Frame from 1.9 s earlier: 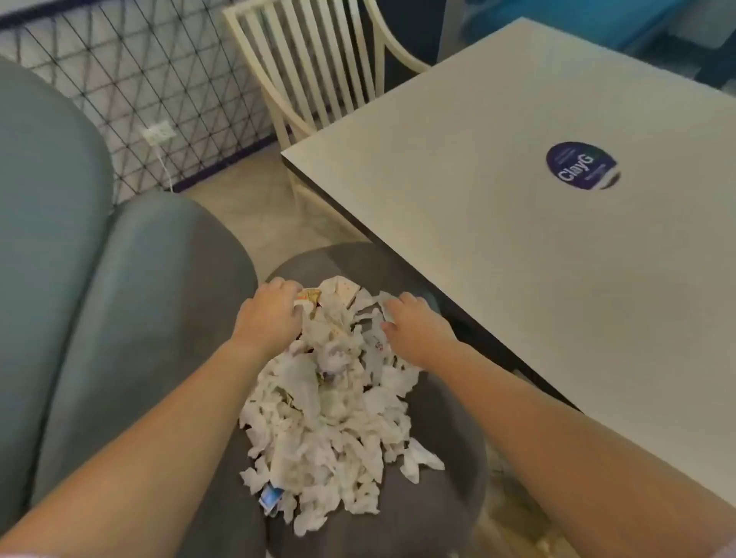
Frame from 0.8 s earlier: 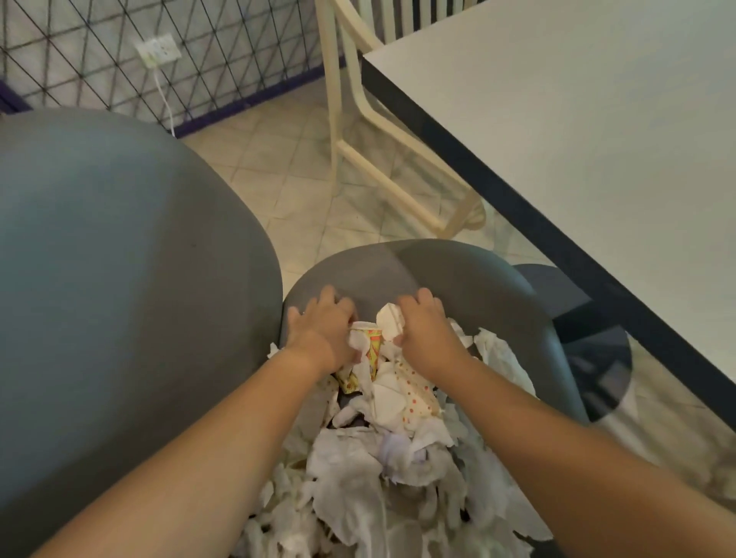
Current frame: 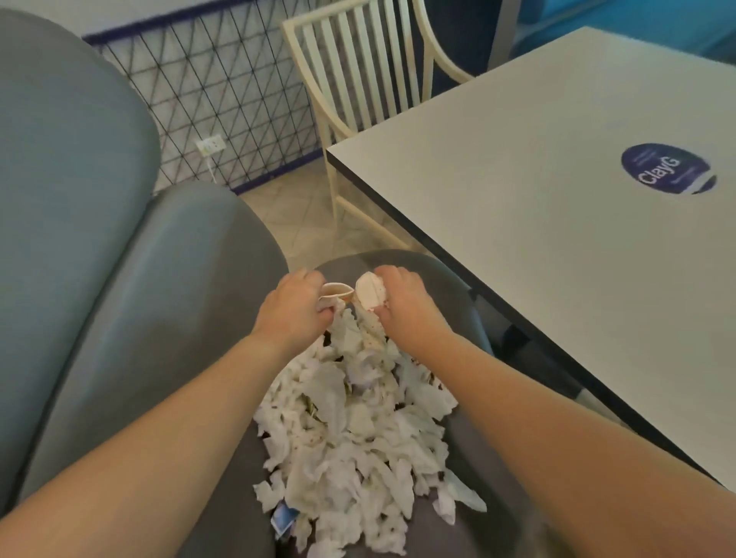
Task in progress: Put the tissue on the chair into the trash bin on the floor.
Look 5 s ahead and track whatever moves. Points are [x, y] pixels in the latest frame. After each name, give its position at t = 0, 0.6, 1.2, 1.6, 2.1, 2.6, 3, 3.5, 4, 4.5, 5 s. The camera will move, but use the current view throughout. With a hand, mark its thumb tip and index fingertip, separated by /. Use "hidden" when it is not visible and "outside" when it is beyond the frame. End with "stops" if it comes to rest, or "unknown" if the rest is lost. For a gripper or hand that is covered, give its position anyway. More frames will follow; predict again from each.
yellow patterned paper cup with tissue: [336, 297] [463, 481] outside outside outside stops
white dotted paper cup: [370, 293] outside outside outside hidden hidden hidden hidden hidden hidden hidden
small crumpled white tissue: hidden hidden hidden hidden hidden hidden hidden [382, 363] [355, 328] [361, 323] [547, 434]
thin white tissue sheet: hidden hidden hidden hidden hidden [411, 368] [411, 368] [401, 361] [394, 361] [407, 375] [589, 493]
left hand: [329, 296]/[323, 297] [488, 532]/[467, 506] outside outside outside [449, 489]/[459, 460] [364, 375]/[366, 352] [377, 360]/[383, 332] [362, 325]/[345, 330] [358, 334]/[362, 326] [532, 414]/[544, 432]
right hand: [377, 302]/[374, 268] [587, 552]/[583, 469] outside outside outside [564, 514]/[543, 483] [427, 392]/[426, 368] [415, 375]/[403, 354] [419, 365]/[403, 351] [428, 362]/[414, 357] [619, 449]/[609, 420]

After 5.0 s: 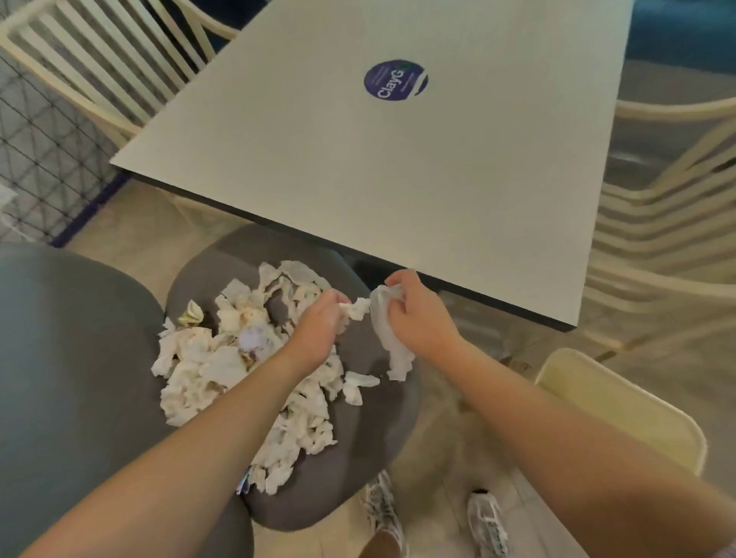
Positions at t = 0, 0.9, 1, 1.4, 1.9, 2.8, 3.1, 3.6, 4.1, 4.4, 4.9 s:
small crumpled white tissue: [354, 308] [621, 406] [625, 414] hidden hidden hidden hidden hidden hidden hidden hidden
thin white tissue sheet: [389, 329] [630, 434] [622, 449] hidden hidden hidden hidden hidden hidden hidden hidden
small white tissue scrap: [358, 385] [358, 385] [358, 385] [358, 385] [353, 390] [344, 398] [344, 392] [358, 393] [448, 400] [560, 416] [654, 436]
crumpled white tissue: hidden hidden hidden hidden hidden [314, 359] [295, 349] [297, 361] [413, 381] [543, 409] [633, 405]
left hand: [342, 301]/[351, 308] [635, 411]/[628, 385] [623, 401]/[619, 387] [574, 391]/[574, 388] [395, 393]/[400, 383] [314, 372]/[311, 366] [278, 358]/[290, 340] [269, 357]/[271, 357] [395, 368]/[399, 364] [557, 414]/[534, 381] [622, 411]/[617, 394]
right hand: [393, 294]/[387, 280] [666, 444]/[634, 411] [674, 446]/[640, 413] [617, 409]/[590, 395] [453, 380]/[441, 371] [352, 399]/[347, 390] [347, 392]/[348, 388] [364, 395]/[358, 385] [449, 403]/[447, 396] [557, 417]/[557, 412] [672, 442]/[661, 431]

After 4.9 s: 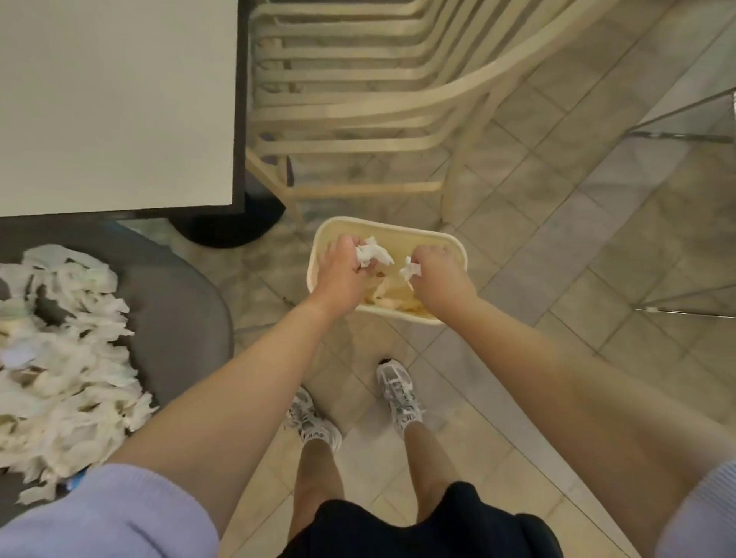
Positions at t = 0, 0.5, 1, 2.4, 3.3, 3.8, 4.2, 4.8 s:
crumpled white tissue: [373, 253] [362, 285] hidden hidden hidden hidden hidden hidden
large white tissue wad: hidden hidden [43, 379] [48, 355] outside outside [158, 301] [391, 262]
narrow white tissue piece: hidden hidden hidden [120, 335] [74, 343] [109, 354] [211, 336] [419, 280]
left hand: [368, 263]/[364, 247] [339, 284]/[345, 266] [221, 344]/[222, 330] [73, 359]/[72, 350] outside outside [126, 290]/[124, 297] [362, 264]/[375, 248]
right hand: [421, 270]/[416, 263] [413, 272]/[398, 264] [279, 310]/[275, 305] [127, 337]/[139, 342] [96, 332]/[77, 339] [120, 340]/[97, 330] [195, 315]/[195, 287] [427, 269]/[417, 257]

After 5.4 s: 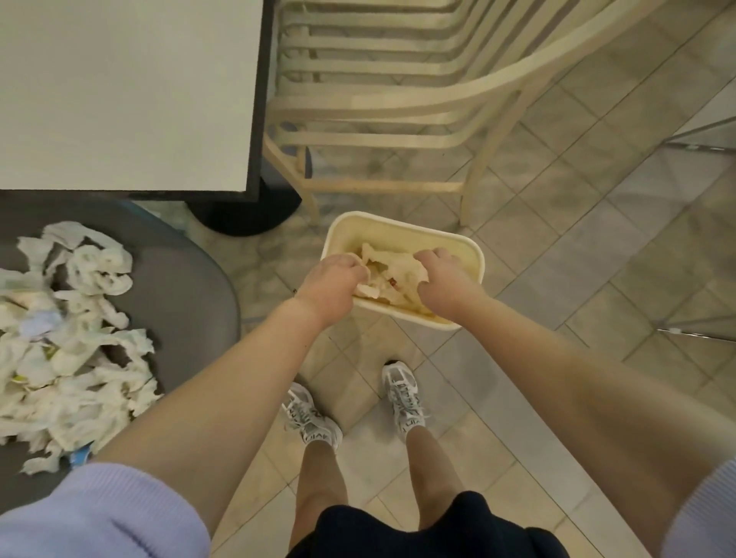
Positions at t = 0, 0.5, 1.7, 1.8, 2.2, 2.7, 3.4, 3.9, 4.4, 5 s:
twisted white tissue strips: [130, 342] [130, 342] [152, 358] [152, 361] [136, 347] [147, 347] [138, 391] [136, 376] [153, 344] [306, 289]
long crumpled white tissue: hidden hidden hidden hidden hidden [83, 368] [103, 366] [26, 339] [109, 335] [279, 255]
left hand: [349, 283]/[368, 268] [267, 320]/[276, 294] [136, 385]/[134, 369] [135, 390]/[135, 368] [90, 369]/[101, 333] [140, 361]/[133, 327] [58, 390]/[82, 365] [20, 347]/[5, 353] [109, 335]/[102, 323] [276, 265]/[269, 247]
right hand: [426, 282]/[416, 253] [322, 296]/[313, 282] [162, 347]/[157, 342] [165, 346]/[166, 339] [159, 344]/[171, 326] [144, 353]/[145, 332] [144, 408]/[140, 380] [151, 362]/[149, 359] [162, 335]/[168, 333] [319, 266]/[322, 255]

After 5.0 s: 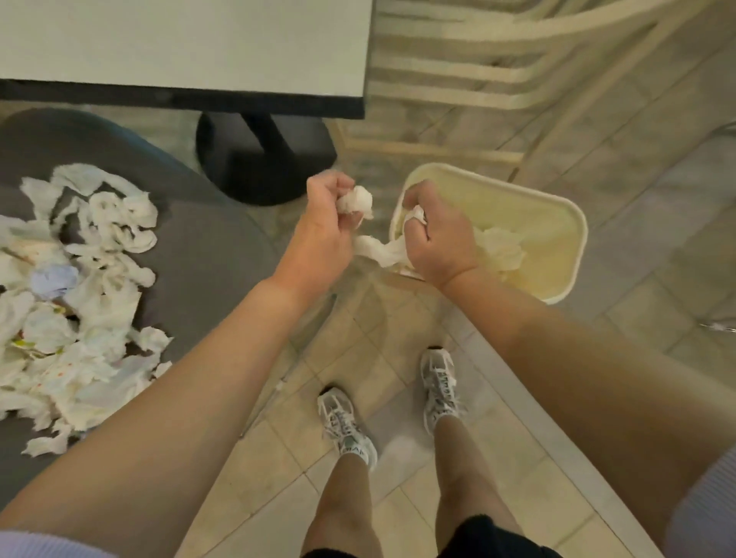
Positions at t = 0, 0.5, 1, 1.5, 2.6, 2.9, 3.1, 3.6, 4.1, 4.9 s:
twisted white tissue strips: [388, 246] [492, 241] hidden hidden hidden hidden hidden hidden hidden hidden
long crumpled white tissue: [355, 204] [422, 203] hidden hidden hidden hidden hidden hidden hidden hidden
small ragged tissue clump: [175, 394] [175, 394] [175, 394] hidden [151, 369] [172, 366] [191, 351] [379, 267] [483, 230] hidden
left hand: [355, 213]/[351, 189] [459, 241]/[475, 227] [408, 240]/[428, 218] [191, 384]/[200, 345] [129, 390]/[126, 375] [144, 382]/[145, 365] [164, 363]/[166, 350] [360, 273]/[365, 259] [453, 242]/[467, 217] [294, 311]/[312, 289]
right hand: [414, 215]/[404, 207] [487, 245]/[490, 227] [446, 236]/[434, 234] [225, 366]/[224, 334] [186, 376]/[190, 364] [202, 354]/[210, 349] [223, 346]/[236, 344] [403, 275]/[400, 276] [509, 238]/[513, 235] [365, 286]/[355, 278]

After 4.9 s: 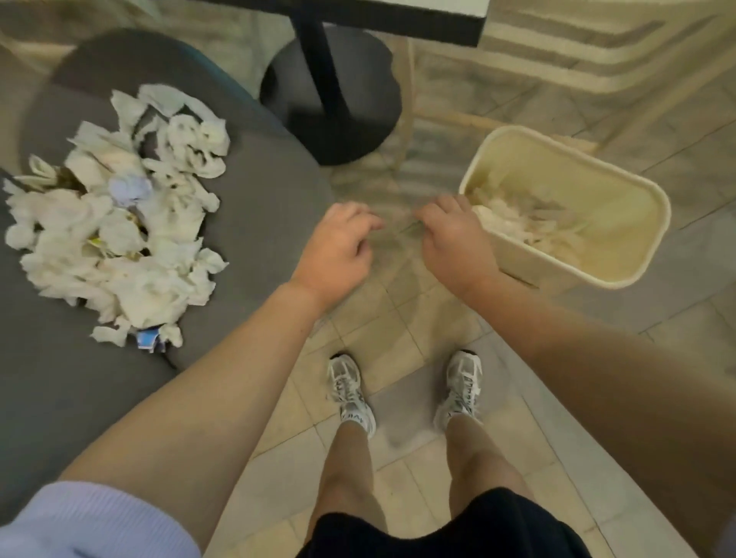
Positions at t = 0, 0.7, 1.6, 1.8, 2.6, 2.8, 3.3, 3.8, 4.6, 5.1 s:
crumpled white tissue bunch: [205, 272] [205, 272] [218, 289] [228, 268] [228, 211] [232, 219] [247, 201] [187, 238] [372, 188] [581, 178]
crumpled white tissue sheet: [153, 290] hidden [188, 301] [180, 295] [213, 256] [213, 262] [200, 237] [235, 288] [299, 236] [511, 189]
left hand: [358, 247]/[378, 230] [166, 278]/[163, 251] [201, 296]/[202, 280] [187, 272]/[190, 258] [190, 231]/[214, 231] [196, 236]/[223, 230] [201, 247]/[200, 228] [214, 287]/[232, 279] [277, 246]/[299, 238] [477, 202]/[496, 190]
right hand: [434, 233]/[421, 227] [198, 295]/[196, 273] [229, 290]/[234, 273] [237, 283]/[251, 263] [234, 234]/[249, 227] [238, 243]/[251, 238] [250, 220]/[260, 217] [191, 254]/[197, 239] [400, 193]/[385, 170] [617, 196]/[601, 168]

